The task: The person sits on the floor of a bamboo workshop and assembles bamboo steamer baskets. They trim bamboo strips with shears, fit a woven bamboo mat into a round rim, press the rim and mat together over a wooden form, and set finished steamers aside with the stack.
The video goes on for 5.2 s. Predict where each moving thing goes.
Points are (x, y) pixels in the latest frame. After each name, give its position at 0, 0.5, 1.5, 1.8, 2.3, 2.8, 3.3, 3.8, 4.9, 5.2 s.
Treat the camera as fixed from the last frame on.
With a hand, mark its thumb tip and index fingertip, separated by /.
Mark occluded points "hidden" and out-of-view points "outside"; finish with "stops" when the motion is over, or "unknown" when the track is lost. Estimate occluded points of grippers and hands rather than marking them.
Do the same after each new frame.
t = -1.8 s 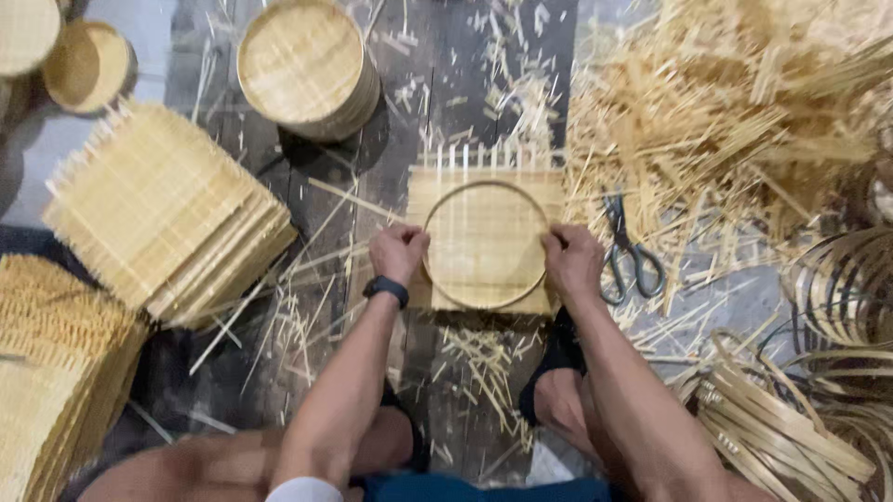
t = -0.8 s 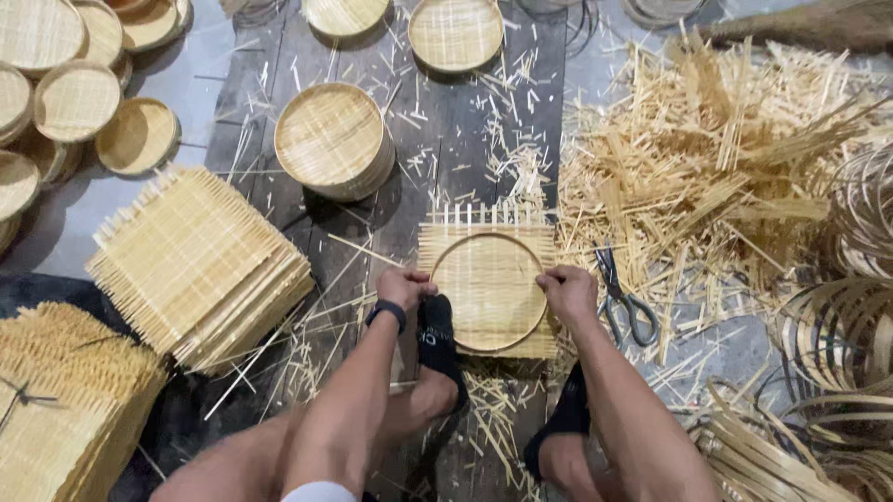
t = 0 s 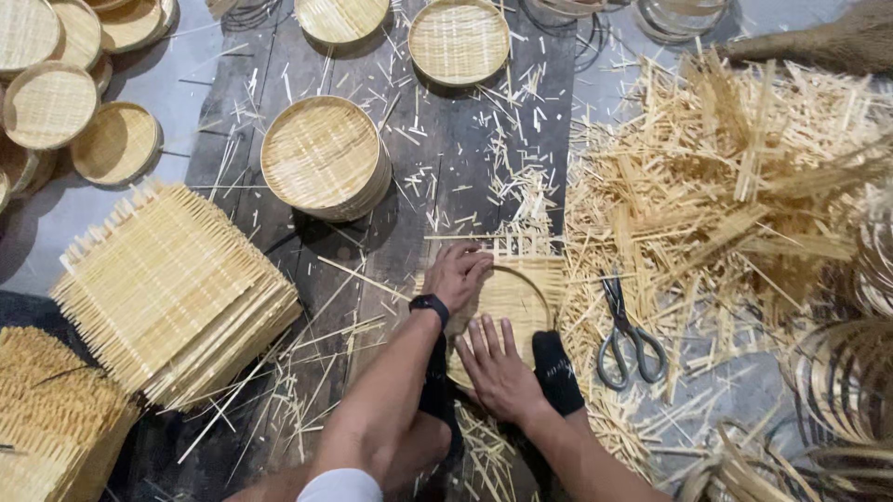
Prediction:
woven bamboo mat: (505, 310) (507, 308) (487, 329) (487, 325) (477, 353) (477, 348) (473, 344) (488, 351) stops
round bamboo rim: (500, 323) (498, 320) (487, 330) (487, 322) hidden hidden hidden hidden hidden (491, 350)
round wooden form: hidden hidden hidden hidden (470, 341) (474, 342) (471, 343) (484, 347) (491, 344) (492, 347)
metal shears: (624, 332) (624, 332) (624, 332) (624, 332) (615, 331) (609, 349) (584, 359) (637, 344) (563, 353) (571, 348)
left hand: (489, 262)/(490, 255) (485, 262)/(486, 260) (484, 258)/(475, 263) (503, 294)/(488, 261) (460, 404)/(461, 371) (492, 366)/(486, 325) (487, 373)/(458, 309) (492, 381)/(484, 307) (520, 371)/(505, 308) (515, 372)/(506, 313)
right hand: (459, 387)/(458, 337) (452, 386)/(451, 341) (515, 264)/(511, 286) (571, 278)/(580, 294) (609, 359)/(626, 342) (593, 370)/(605, 368) (574, 383)/(595, 361) (612, 362)/(626, 356) (565, 378)/(590, 365) (568, 366)/(600, 361)

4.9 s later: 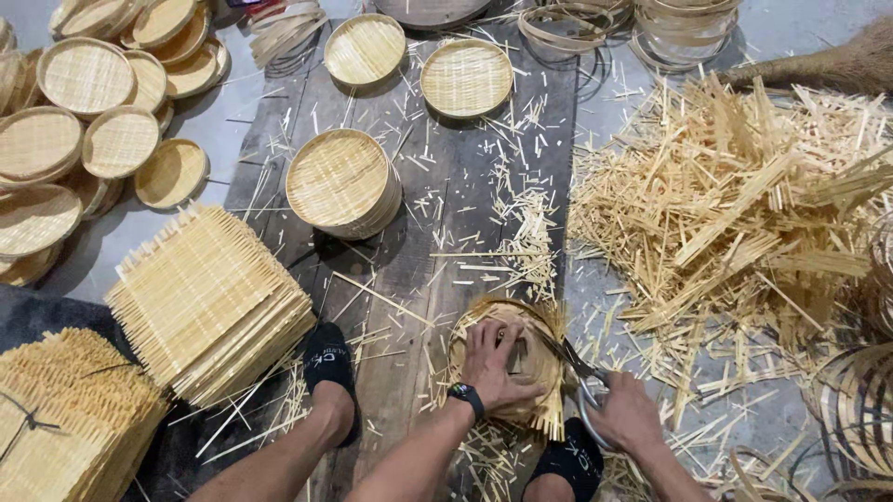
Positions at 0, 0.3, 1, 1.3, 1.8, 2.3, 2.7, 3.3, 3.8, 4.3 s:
metal shears: (580, 372) (589, 368) (588, 355) (581, 355) (574, 349) (574, 351) (579, 352) (566, 344) (562, 343) (574, 353)
left hand: (533, 386)/(518, 322) (529, 387)/(520, 328) (527, 379)/(502, 319) (504, 373)/(513, 321) (501, 370)/(535, 336) (537, 394)/(516, 339) (521, 404)/(522, 354) (503, 410)/(524, 369) (533, 389)/(509, 327) (524, 398)/(504, 327)
right hand: (582, 398)/(609, 386) (585, 386)/(620, 383) (596, 372)/(617, 360) (595, 368)/(609, 361) (587, 370)/(613, 357) (602, 374)/(614, 354) (589, 377)/(621, 352) (580, 368)/(608, 369) (582, 369)/(607, 348) (593, 366)/(608, 352)

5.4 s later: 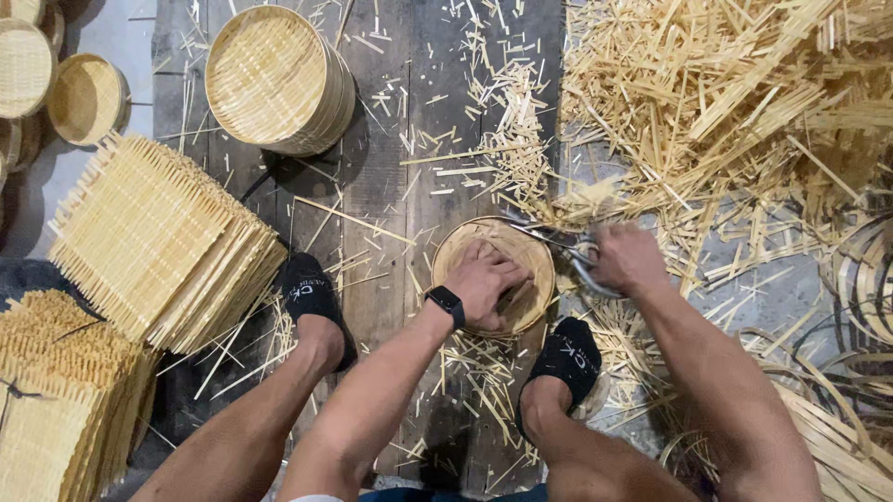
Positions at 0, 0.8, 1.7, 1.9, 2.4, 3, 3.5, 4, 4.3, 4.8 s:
woven bamboo mat: (493, 275) (508, 287) (505, 280) (505, 261) (486, 294) (468, 246) (450, 234) (246, 49) (263, 60) (258, 65)
round bamboo rim: (493, 275) (508, 287) (505, 280) (505, 261) (486, 288) (468, 246) (450, 234) (246, 49) (263, 60) (258, 65)
round wooden form: (494, 275) (508, 290) (503, 276) (504, 255) (496, 245) (563, 271) (639, 264) (641, 262) (640, 260) (585, 245)
metal shears: (572, 244) (651, 240) stops
left hand: (502, 324)/(527, 273) (521, 226)/(512, 225) (459, 251)/(450, 249) (466, 284)/(473, 284) (456, 270)/(455, 254) (410, 206)/(424, 227) (484, 301)/(486, 271) (297, 115)/(300, 93) (309, 127)/(313, 107) (479, 214)/(464, 188)
right hand: (587, 257)/(605, 238) (550, 262)/(561, 269) (561, 277)/(554, 283) (555, 293)/(546, 299) (542, 278)/(553, 257) (591, 286)/(572, 279) (623, 277)/(672, 256) (627, 274)/(678, 252) (626, 274)/(680, 255) (645, 237)/(624, 232)

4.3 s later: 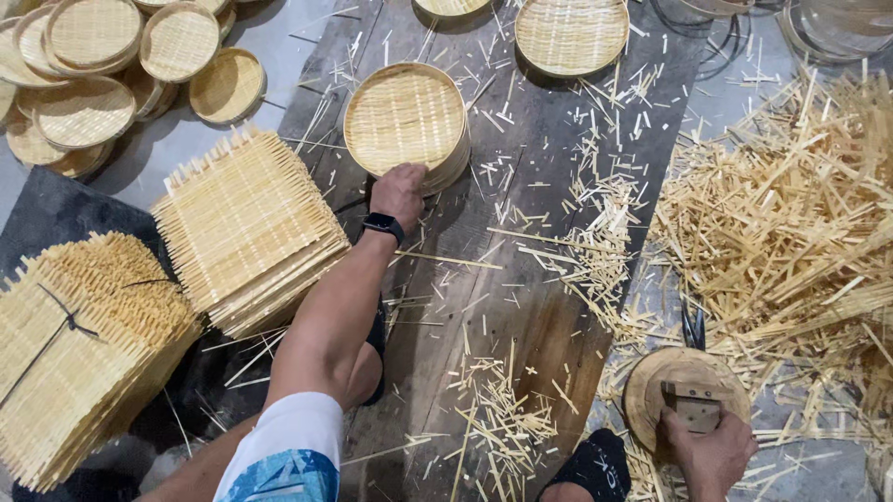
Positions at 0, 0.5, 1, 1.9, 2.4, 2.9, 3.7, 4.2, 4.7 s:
round wooden form: (685, 403) (638, 371) (537, 329) (537, 329) hidden hidden hidden hidden hidden
woven bamboo mat: hidden (245, 217) (237, 215) (226, 189) (538, 340) (521, 343) (538, 355) stops
bundle of bamboo hoops: outside outside outside outside outside outside outside outside (872, 493)
left hand: (416, 182)/(426, 167) (546, 309)/(534, 277) (324, 241)/(303, 192) (198, 201)/(197, 211) (522, 426)/(550, 400) (453, 325)/(445, 325) (403, 294)/(397, 279) (407, 299)/(404, 285) (408, 284)/(405, 271)
right hand: (664, 409)/(722, 408) (698, 383)/(673, 368) (588, 381)/(581, 386) (587, 387)/(579, 388) (608, 353)/(609, 351) (576, 372)/(587, 364) outside outside outside

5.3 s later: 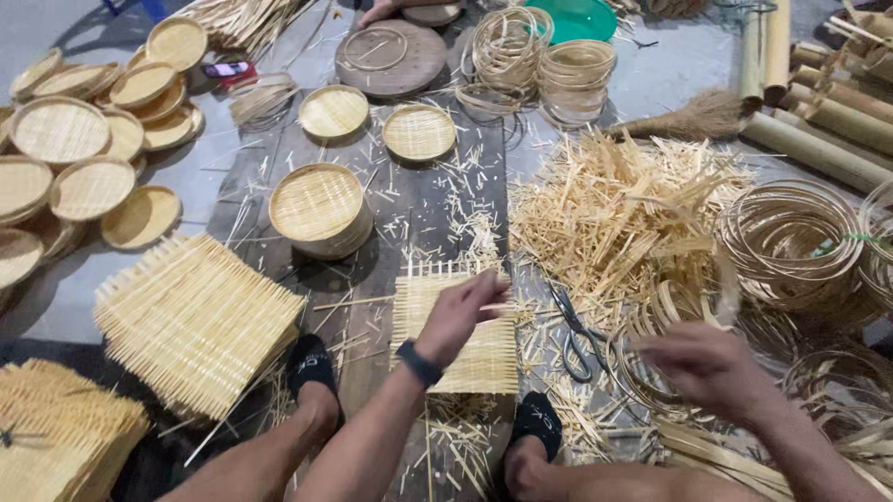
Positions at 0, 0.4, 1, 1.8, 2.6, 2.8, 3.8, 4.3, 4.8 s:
round bamboo rim: (691, 286) (514, 327) (522, 358) (465, 328) (460, 330) (459, 340) (458, 338) (458, 340) (467, 337)
left hand: (485, 278)/(496, 275) (451, 268)/(469, 276) (458, 261)/(470, 318) (410, 255)/(417, 274) (402, 307)/(405, 307) (409, 334)/(405, 328) (411, 338)/(403, 326) (409, 337)/(407, 329) (453, 290)/(454, 287)
right hand: (652, 360)/(637, 349) (508, 281)/(508, 243) (477, 311)/(473, 303) (526, 251)/(511, 262) (508, 316)/(514, 310) (505, 332)/(511, 324) (502, 324)/(507, 321) (500, 321)/(506, 318) (448, 373)/(437, 339)

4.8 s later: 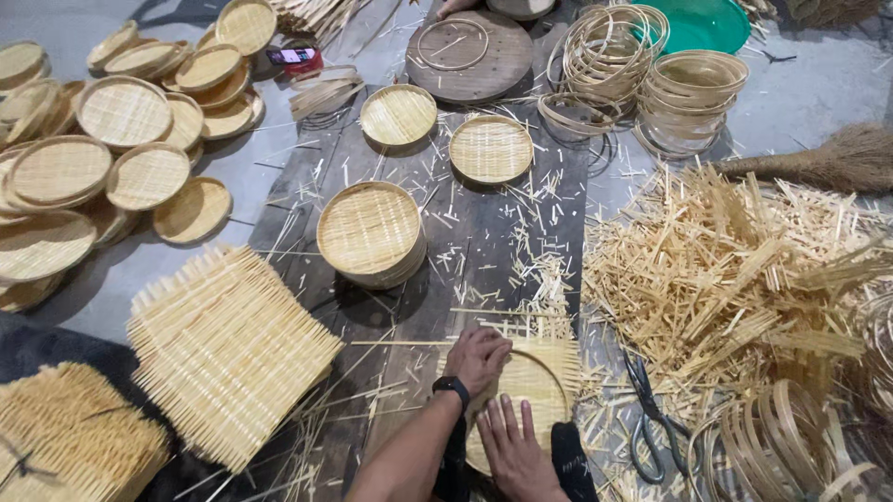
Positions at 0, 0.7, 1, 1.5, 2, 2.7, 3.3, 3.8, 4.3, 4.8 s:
round wooden form: hidden hidden hidden hidden hidden hidden (494, 412) (507, 416) (507, 421) (516, 426)
metal shears: (652, 416) (652, 416) (652, 416) (652, 416) (652, 416) (652, 416) (640, 413) (627, 486) (610, 469) (600, 467)
woven bamboo mat: (519, 396) (511, 412) (508, 414) (509, 413) (501, 413) (535, 395) (504, 417) (515, 418) (512, 423) (521, 427)
round bamboo rim: (516, 407) (510, 414) (507, 416) (507, 414) (500, 414) (532, 395) hidden hidden hidden hidden
left hand: (507, 348)/(507, 341) (505, 344)/(501, 350) (508, 342)/(504, 349) (473, 335)/(466, 323) (457, 353)/(459, 369) (519, 400)/(528, 386) (532, 439)/(504, 373) (528, 460)/(530, 388) (532, 434)/(502, 385) (526, 458)/(531, 400)
right hand: (489, 448)/(482, 407) (526, 351)/(522, 351) (538, 351)/(539, 376) (488, 331)/(491, 344) (463, 351)/(475, 353) (680, 465)/(692, 458) (649, 444)/(665, 433) outside (599, 486)/(626, 472) (577, 469)/(587, 501)

